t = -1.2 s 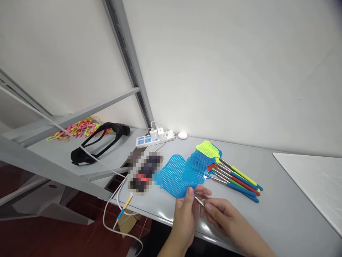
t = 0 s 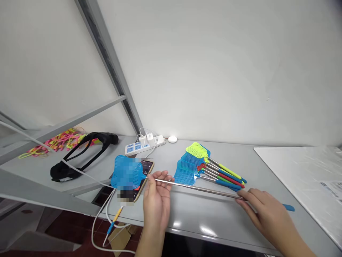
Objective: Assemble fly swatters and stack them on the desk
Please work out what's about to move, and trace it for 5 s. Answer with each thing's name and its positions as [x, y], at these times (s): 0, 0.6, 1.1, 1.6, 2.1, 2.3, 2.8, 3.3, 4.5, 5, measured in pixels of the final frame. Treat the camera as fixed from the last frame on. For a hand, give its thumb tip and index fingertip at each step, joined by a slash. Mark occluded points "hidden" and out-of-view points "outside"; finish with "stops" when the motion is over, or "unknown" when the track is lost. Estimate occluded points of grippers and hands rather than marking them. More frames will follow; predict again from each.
blue telescopic fly swatter: [184, 186] [188, 182] [193, 176] [175, 171] [171, 168] [172, 171] [182, 180] [192, 179] [195, 170] [185, 163]
bunch of colorful fly swatters: [206, 169] [206, 169] [206, 169] [206, 169] [206, 169] [206, 169] [206, 169] [206, 169] [202, 167] [191, 161]
left hand: [148, 175]/[157, 173] [123, 167]/[131, 167] [162, 164]/[169, 164] [154, 164]/[162, 164] [177, 167]/[184, 169] [191, 172]/[197, 173] [134, 170]/[146, 162] [187, 179]/[194, 176] [211, 192]/[204, 165] [198, 168]/[190, 155]
right hand: [240, 200]/[239, 194] [274, 203]/[274, 200] [264, 200]/[262, 195] [270, 194]/[266, 190] [243, 193]/[236, 189] [241, 192]/[234, 188] [256, 200]/[249, 192] [214, 196]/[209, 192] [202, 177]/[204, 160] [191, 167]/[192, 157]

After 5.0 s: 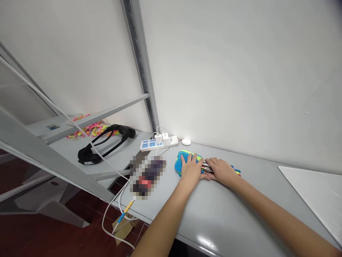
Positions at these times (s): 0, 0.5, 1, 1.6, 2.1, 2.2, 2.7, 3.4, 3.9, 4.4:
blue telescopic fly swatter: [198, 167] [199, 156] [201, 158] [203, 159] [202, 161] [202, 163] [200, 164] [199, 162] [197, 161] [198, 159]
bunch of colorful fly swatters: [204, 167] [206, 159] [210, 159] [208, 158] [206, 163] [205, 165] stops
left hand: [212, 175]/[204, 160] [211, 164]/[206, 153] [219, 165]/[214, 156] [224, 173]/[224, 174] [228, 173]/[217, 158] [227, 174]/[216, 161] [227, 176]/[216, 162] [224, 173]/[215, 162] [219, 170]/[210, 160] [212, 161]/[208, 162]
right hand: [204, 173]/[205, 163] [206, 164]/[208, 156] [225, 174]/[228, 161] [226, 183]/[228, 190] [225, 183]/[228, 191] [225, 184]/[227, 191] [223, 186]/[224, 192] [232, 176]/[230, 177] [228, 174]/[227, 166] [229, 173]/[229, 164]

